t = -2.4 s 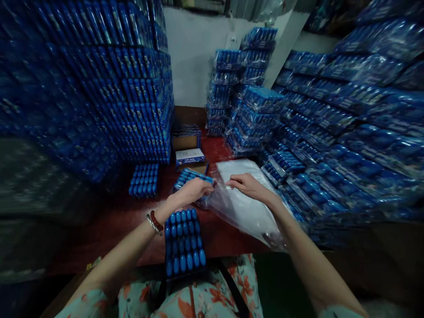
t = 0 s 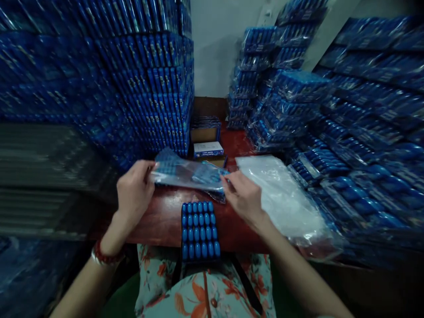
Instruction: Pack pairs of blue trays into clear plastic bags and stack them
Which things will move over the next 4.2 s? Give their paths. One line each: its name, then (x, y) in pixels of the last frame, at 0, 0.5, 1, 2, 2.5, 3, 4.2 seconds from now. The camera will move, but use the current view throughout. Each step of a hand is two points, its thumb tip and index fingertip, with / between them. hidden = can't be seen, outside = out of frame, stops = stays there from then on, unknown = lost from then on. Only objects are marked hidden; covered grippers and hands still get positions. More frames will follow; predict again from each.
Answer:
clear plastic bag: (189, 176) (197, 181) (197, 186) (198, 196) (201, 224) (199, 230) (164, 188)
pair of blue trays: (200, 231) (200, 231) (200, 231) (200, 231) (200, 231) (200, 231) (166, 195)
left hand: (156, 173)/(161, 167) (183, 204)/(187, 206) (184, 207)/(186, 208) (180, 221)/(182, 224) (173, 268)/(184, 270) unknown
right hand: (223, 178)/(222, 181) (215, 202)/(211, 203) (218, 199)/(215, 201) (224, 224)/(221, 227) (233, 266)/(224, 268) (225, 254)/(225, 263) (161, 164)/(152, 159)

